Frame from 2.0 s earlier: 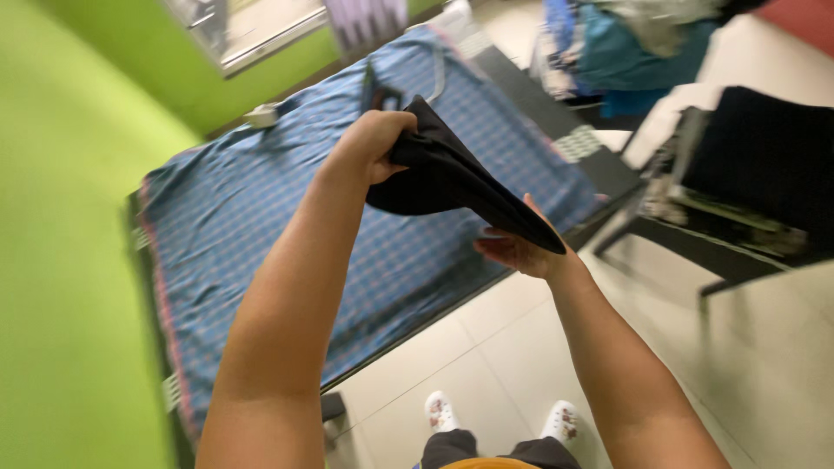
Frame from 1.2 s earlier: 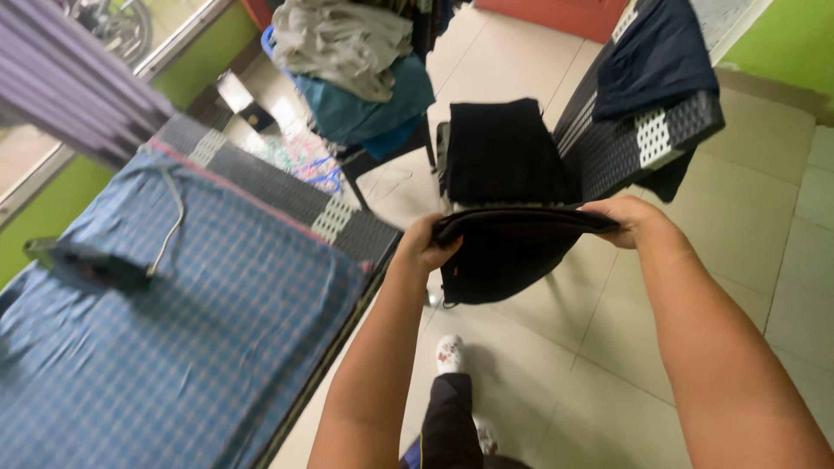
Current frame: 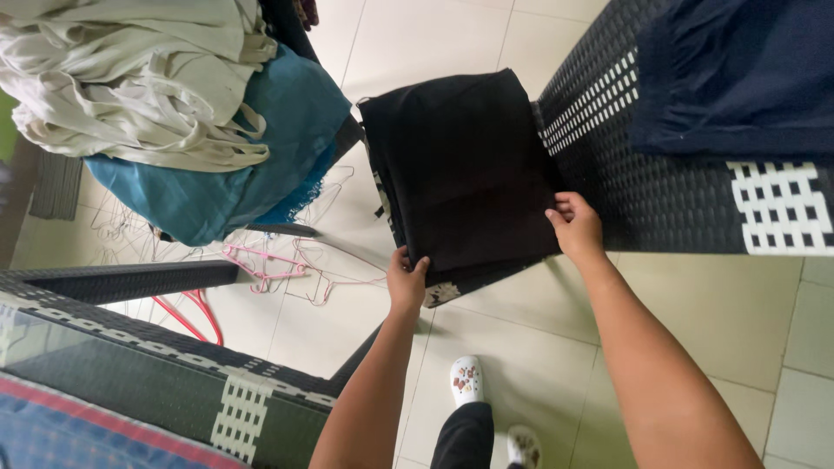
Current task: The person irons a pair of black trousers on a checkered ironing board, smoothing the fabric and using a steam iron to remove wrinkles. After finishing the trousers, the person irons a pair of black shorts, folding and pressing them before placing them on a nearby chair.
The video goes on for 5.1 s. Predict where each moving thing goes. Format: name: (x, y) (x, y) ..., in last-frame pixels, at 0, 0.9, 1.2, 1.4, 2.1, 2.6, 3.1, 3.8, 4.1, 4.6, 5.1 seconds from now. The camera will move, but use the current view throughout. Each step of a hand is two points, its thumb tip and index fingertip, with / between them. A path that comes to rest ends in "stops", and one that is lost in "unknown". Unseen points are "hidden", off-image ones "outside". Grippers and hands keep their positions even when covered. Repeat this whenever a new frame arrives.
folded black trousers: (463, 169) (446, 191) (446, 191) (446, 191) hidden hidden hidden hidden hidden hidden hidden
dark navy shorts with star logo: (736, 78) (773, 111) hidden hidden hidden hidden hidden outside outside outside outside
left hand: (427, 259)/(412, 250) (492, 237)/(457, 206) (735, 438)/(533, 280) outside unknown
right hand: (548, 214)/(555, 200) outside unknown

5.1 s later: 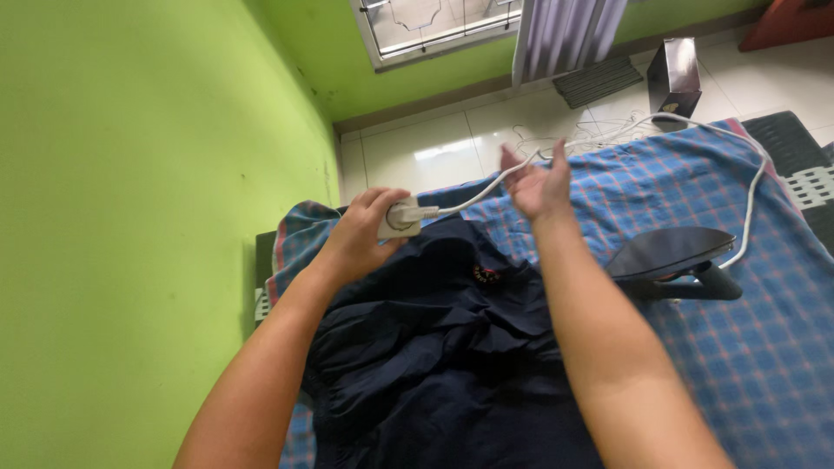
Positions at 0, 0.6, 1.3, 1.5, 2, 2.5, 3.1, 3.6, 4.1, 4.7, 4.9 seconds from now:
dark navy shorts with star logo: (443, 352) (443, 352) (443, 352) (443, 352) outside outside outside (417, 422) (426, 452) outside (428, 425)
electric iron with white cord: (674, 261) (674, 261) (674, 261) (674, 261) (618, 295) (721, 283) (787, 289) stops
white extension socket: (399, 218) (429, 218) (430, 232) (420, 233) (407, 281) stops
left hand: (403, 242)/(405, 195) (424, 232)/(423, 197) (429, 246)/(421, 212) (441, 263)/(436, 230) (515, 374)/(513, 350) (589, 429)/(582, 408) outside outside outside outside outside
right hand: (565, 135)/(513, 147) (667, 86)/(676, 90) (489, 195)/(514, 162) (522, 242)/(521, 226) (632, 309)/(650, 290) (740, 304)/(751, 292) (620, 436)/(615, 428) outside outside outside outside

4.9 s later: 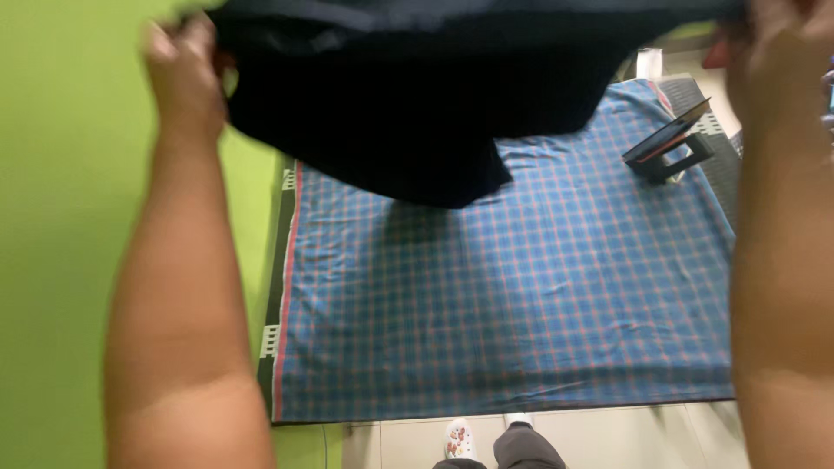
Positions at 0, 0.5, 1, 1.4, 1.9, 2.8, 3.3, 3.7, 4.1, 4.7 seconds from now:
dark navy shorts with star logo: (417, 78) (425, 159) (425, 239) (421, 227) (429, 214) (439, 203) stops
electric iron with white cord: (669, 145) (669, 145) (669, 145) (669, 145) (669, 145) (669, 145) (669, 145) (669, 145) (669, 145) (609, 156)
left hand: (202, 19)/(192, 19) (322, 233)/(313, 220) (366, 302)/(358, 289) (437, 220)/(440, 208) (447, 182)/(436, 174) (472, 266)/(460, 239) (484, 271)/(468, 240) (502, 230)/(491, 204) (495, 227)/(484, 201) (493, 233)/(483, 207)
right hand: (705, 58)/(710, 58) (619, 202)/(634, 196) (578, 283)/(593, 278) (536, 206)/(541, 208) (524, 167)/(532, 170) (536, 221)/(543, 197) (565, 243)/(581, 217) (516, 213)/(521, 188) (623, 157)/(646, 158) (623, 161)/(631, 152)

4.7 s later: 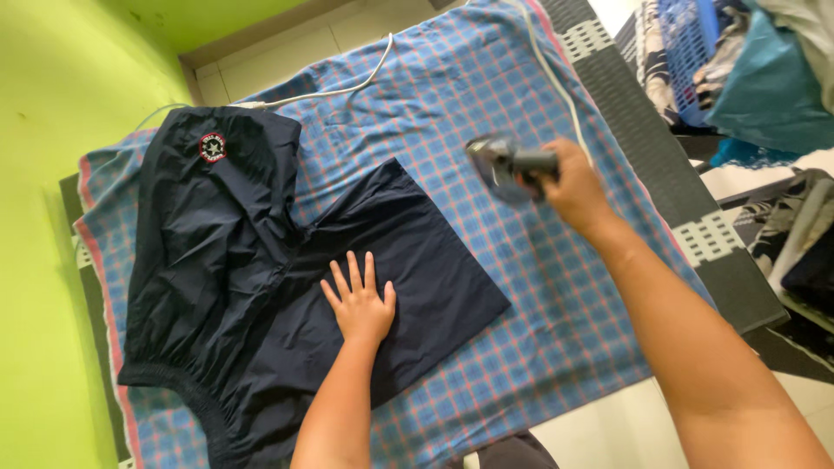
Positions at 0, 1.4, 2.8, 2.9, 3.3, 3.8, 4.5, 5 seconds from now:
dark navy shorts with star logo: (287, 287) (287, 287) (287, 287) (287, 287) (319, 287) (321, 278) (330, 270) (318, 281)
electric iron with white cord: (515, 169) (452, 264) (437, 250) (398, 288) (368, 341) (370, 339) (453, 334) (567, 213)
left hand: (390, 284)/(367, 251) (351, 359)/(326, 329) (341, 367)/(308, 339) (316, 371)/(286, 348) (280, 401)/(237, 410) (282, 393)/(241, 399) (272, 393)/(239, 402) (276, 404)/(216, 419)
right hand: (536, 168)/(545, 154) (433, 253)/(453, 237) (409, 255)/(423, 231) (378, 310)/(381, 286) (347, 363)/(357, 332) (351, 368)/(350, 339) (437, 382)/(448, 348) (534, 215)/(559, 197)

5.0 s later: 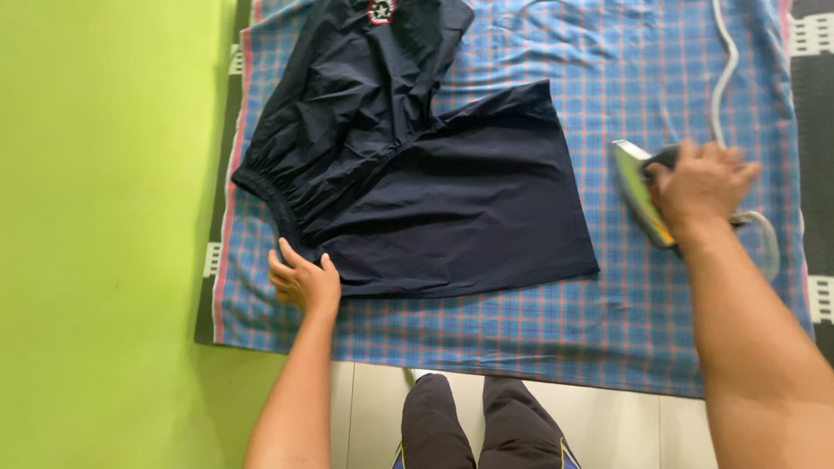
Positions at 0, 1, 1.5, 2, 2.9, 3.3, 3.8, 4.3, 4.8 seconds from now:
dark navy shorts with star logo: (404, 163) (337, 237) (345, 203) (372, 184) (372, 225) (385, 218) (380, 157) (371, 138) (352, 166)
electric iron with white cord: (658, 193) (680, 115) stops
left hand: (325, 256)/(277, 241) (222, 273)/(205, 261) (393, 241)/(402, 227) (407, 239)/(412, 230) (307, 180)/(299, 176) (269, 165)/(239, 163) (263, 56)/(261, 58) (293, 38)/(283, 11) (392, 115)/(400, 82)
right hand: (638, 164)/(672, 154) (447, 266)/(446, 254) (471, 148)/(483, 130) (489, 113)/(502, 104) (513, 99)/(522, 81) (521, 76)/(526, 75) (562, 33)/(563, 30) (548, 85)/(545, 87) (509, 151)/(514, 159)

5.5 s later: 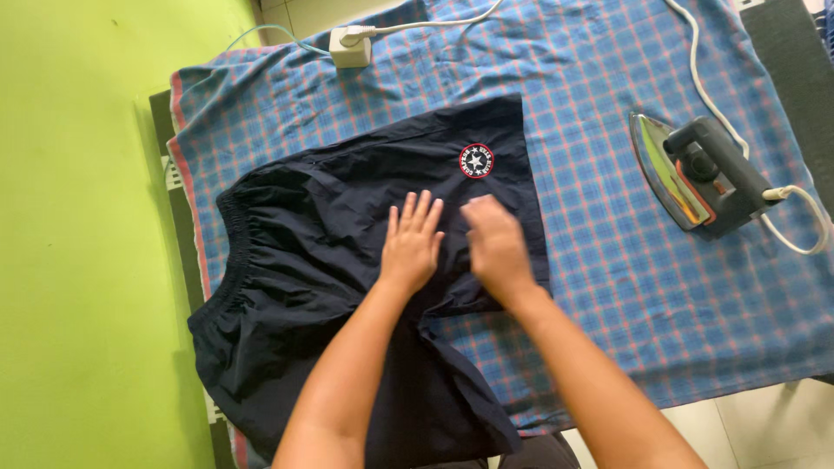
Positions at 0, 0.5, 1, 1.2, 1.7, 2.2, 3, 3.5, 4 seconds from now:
dark navy shorts with star logo: (365, 287) (365, 287) (365, 287) (365, 287) (372, 300) (363, 293) (376, 296) (386, 310) (396, 291)
electric iron with white cord: (697, 173) (697, 173) (623, 206) (516, 250) (470, 247) (484, 250) (491, 180) (462, 259) (432, 265)
left hand: (438, 235)/(433, 202) (431, 238)/(413, 203) (493, 321)/(471, 280) (462, 332)/(464, 320) (476, 332)/(481, 328) (440, 323)/(443, 315) (449, 331)/(450, 322) (401, 278)/(399, 281) (259, 245)/(242, 242)
right hand: (469, 234)/(467, 209) (572, 191)/(581, 154) (610, 189)/(624, 173) (487, 262)/(502, 233) (444, 235)/(465, 218) (463, 250)/(484, 224) (468, 170)/(490, 150) (445, 253)/(465, 232) (425, 267)/(446, 245)

